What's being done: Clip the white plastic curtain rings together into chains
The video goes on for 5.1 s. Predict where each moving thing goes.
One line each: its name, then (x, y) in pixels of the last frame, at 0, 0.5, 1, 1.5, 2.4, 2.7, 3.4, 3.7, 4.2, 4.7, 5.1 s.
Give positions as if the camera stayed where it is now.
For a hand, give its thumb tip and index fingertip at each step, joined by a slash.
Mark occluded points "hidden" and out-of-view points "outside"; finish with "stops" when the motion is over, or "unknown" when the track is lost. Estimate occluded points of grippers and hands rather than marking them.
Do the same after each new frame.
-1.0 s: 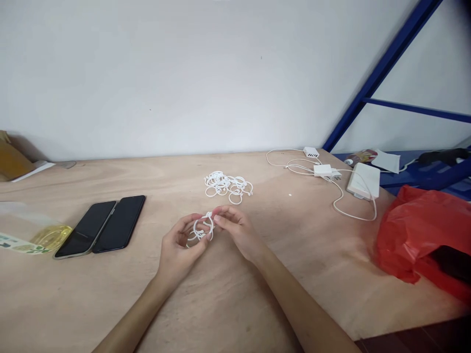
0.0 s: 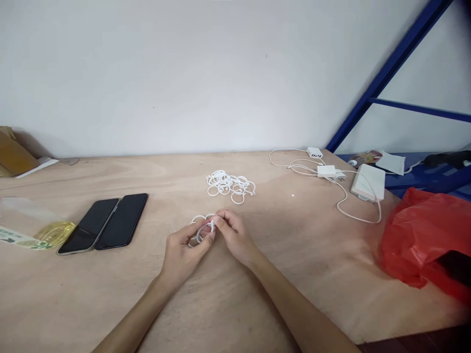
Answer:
white plastic curtain ring: (207, 231) (208, 229) (207, 233) (211, 257) stops
white plastic curtain ring: (238, 197) (238, 197) (236, 203) (208, 216) (209, 227) (207, 229) (205, 231) hidden hidden hidden hidden
white plastic curtain ring: (250, 187) (250, 187) (250, 187) (250, 187) (250, 187) (250, 187) (250, 187) (250, 187) (248, 196) (241, 201) (206, 218)
left hand: (212, 233)/(212, 222) (212, 231)/(210, 220) (210, 235)/(215, 217) (207, 225)/(207, 216) (211, 235)/(210, 220) (209, 234)/(210, 219) (207, 232)/(210, 217) (203, 234)/(214, 218) (205, 232)/(214, 219) (207, 231)/(214, 220) (210, 228)/(207, 213)
right hand: (215, 215)/(214, 225) (218, 213)/(215, 221) (234, 213)/(233, 208) (212, 226)/(209, 228) (215, 215)/(212, 220) (212, 218)/(210, 220) (231, 210)/(228, 208) (249, 207)/(251, 191) (246, 206)/(249, 198) (239, 205)/(238, 208) (209, 221)/(210, 227)

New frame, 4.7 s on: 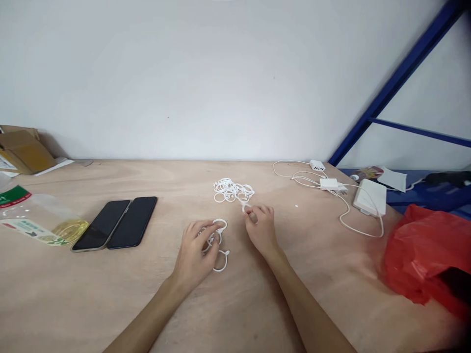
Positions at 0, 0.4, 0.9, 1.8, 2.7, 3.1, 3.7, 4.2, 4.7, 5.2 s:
white plastic curtain ring: (248, 209) (218, 222) (215, 227) (221, 233) hidden hidden hidden hidden hidden hidden
white plastic curtain ring: hidden hidden hidden hidden hidden (245, 202) (246, 203) (215, 230) (218, 229) (219, 232)
left hand: (215, 236)/(222, 226) (219, 233)/(216, 218) (219, 234)/(214, 225) (220, 239)/(220, 231) (218, 242)/(224, 225) (218, 240)/(223, 226) (219, 238)/(221, 223) (218, 238)/(217, 215) (218, 237)/(218, 214) (220, 240)/(222, 225)
right hand: (245, 213)/(244, 216) (219, 226)/(219, 232) (221, 230)/(220, 237) (225, 221)/(225, 231) (238, 210)/(242, 197) (241, 208)/(238, 208) (252, 211)/(251, 210) (221, 235)/(227, 245) (226, 221)/(218, 218) (223, 224)/(221, 226)

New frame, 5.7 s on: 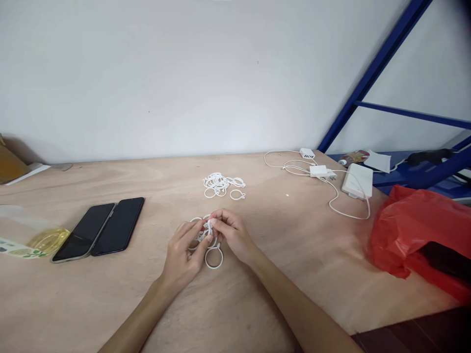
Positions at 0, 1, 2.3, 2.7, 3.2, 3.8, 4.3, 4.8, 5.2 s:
white plastic curtain ring: (236, 195) (226, 201) (204, 227) (206, 228) (201, 229) hidden hidden hidden hidden
white plastic curtain ring: hidden hidden hidden hidden hidden (221, 198) (219, 202) (211, 227) (212, 230)
right hand: (211, 220)/(210, 222) (228, 210)/(224, 210) (210, 216)/(205, 215) (210, 218)/(209, 219) (214, 214)/(212, 214) (221, 201)/(221, 202) (221, 207)/(219, 210) (211, 233)/(210, 234) (215, 217)/(211, 219)

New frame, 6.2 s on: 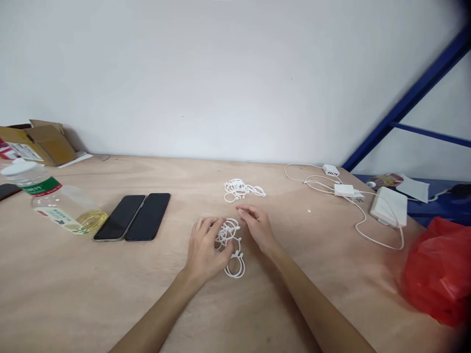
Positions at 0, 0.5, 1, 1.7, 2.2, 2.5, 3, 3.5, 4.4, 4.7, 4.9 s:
white plastic curtain ring: (230, 197) (231, 209) (247, 212) (230, 233) (221, 231) (227, 239) (232, 238) (232, 236) hidden hidden hidden
white plastic curtain ring: hidden hidden hidden hidden hidden hidden hidden hidden (247, 198) (250, 198) (255, 208)
left hand: (227, 239)/(229, 222) (225, 234)/(228, 219) (227, 232)/(228, 221) (234, 237)/(230, 226) (228, 230)/(225, 224) (232, 236)/(229, 238) (238, 242)/(232, 233) (236, 241)/(233, 228) (235, 244)/(239, 227) (234, 240)/(237, 226) (234, 238)/(236, 227)
right hand: (239, 210)/(235, 209) (230, 211)/(233, 217) (245, 215)/(246, 221) (229, 246)/(221, 239) (231, 238)/(226, 229) (232, 226)/(226, 230) (238, 221)/(235, 226) (238, 218)/(236, 222) (247, 203)/(245, 201) (250, 198)/(249, 203) (254, 206)/(254, 213)

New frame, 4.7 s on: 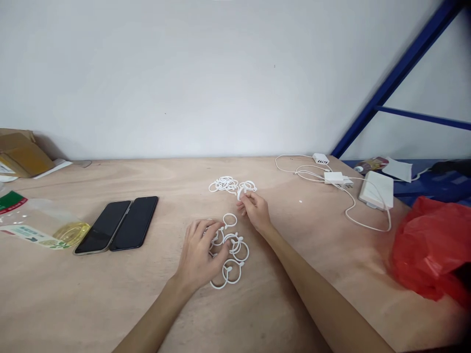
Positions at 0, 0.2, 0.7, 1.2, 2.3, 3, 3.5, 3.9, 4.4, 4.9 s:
white plastic curtain ring: (241, 194) (245, 204) (227, 226) (221, 230) (220, 237) hidden hidden hidden hidden hidden
white plastic curtain ring: hidden hidden hidden hidden hidden (253, 187) (230, 233) (229, 237) (229, 235) (229, 232)
left hand: (225, 239)/(227, 225) (225, 238)/(227, 226) (220, 234)/(218, 219) (223, 236)/(219, 222) (226, 238)/(222, 228) (224, 238)/(223, 220) (232, 244)/(226, 222) (234, 247)/(229, 228) (230, 242)/(230, 233) (231, 241)/(228, 219)
right hand: (240, 194)/(240, 199) (244, 202)/(244, 210) (224, 240)/(228, 213) (220, 247)/(217, 220) (240, 212)/(238, 213) (251, 191)/(250, 191) (237, 221)/(239, 237) (235, 220)/(237, 240) (234, 221)/(229, 226) (234, 221)/(229, 223)

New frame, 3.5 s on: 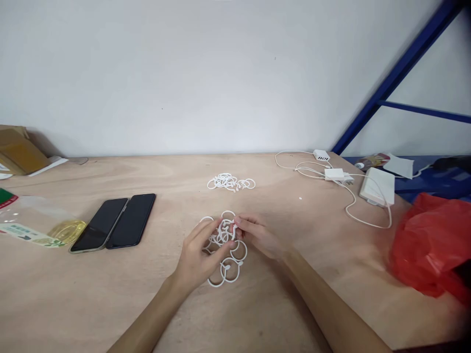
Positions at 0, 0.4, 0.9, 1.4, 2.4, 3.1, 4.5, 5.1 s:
white plastic curtain ring: hidden hidden hidden hidden hidden hidden (246, 186) (259, 190)
white plastic curtain ring: (250, 183) (250, 183) (250, 183) (250, 183) (250, 183) (250, 183) (252, 184) (261, 191)
left hand: (229, 241)/(223, 219) (232, 244)/(226, 225) (228, 240)/(228, 231) (229, 239)/(226, 216) (232, 239)/(231, 221) (229, 240)/(223, 221) (221, 235)/(223, 217) (222, 236)/(225, 220)
right hand: (235, 218)/(237, 235) (232, 218)/(235, 237) (231, 219)/(227, 224) (231, 218)/(226, 220) (230, 219)/(225, 224) (230, 218)/(226, 219) (249, 189)/(246, 189) (264, 189)/(260, 196)

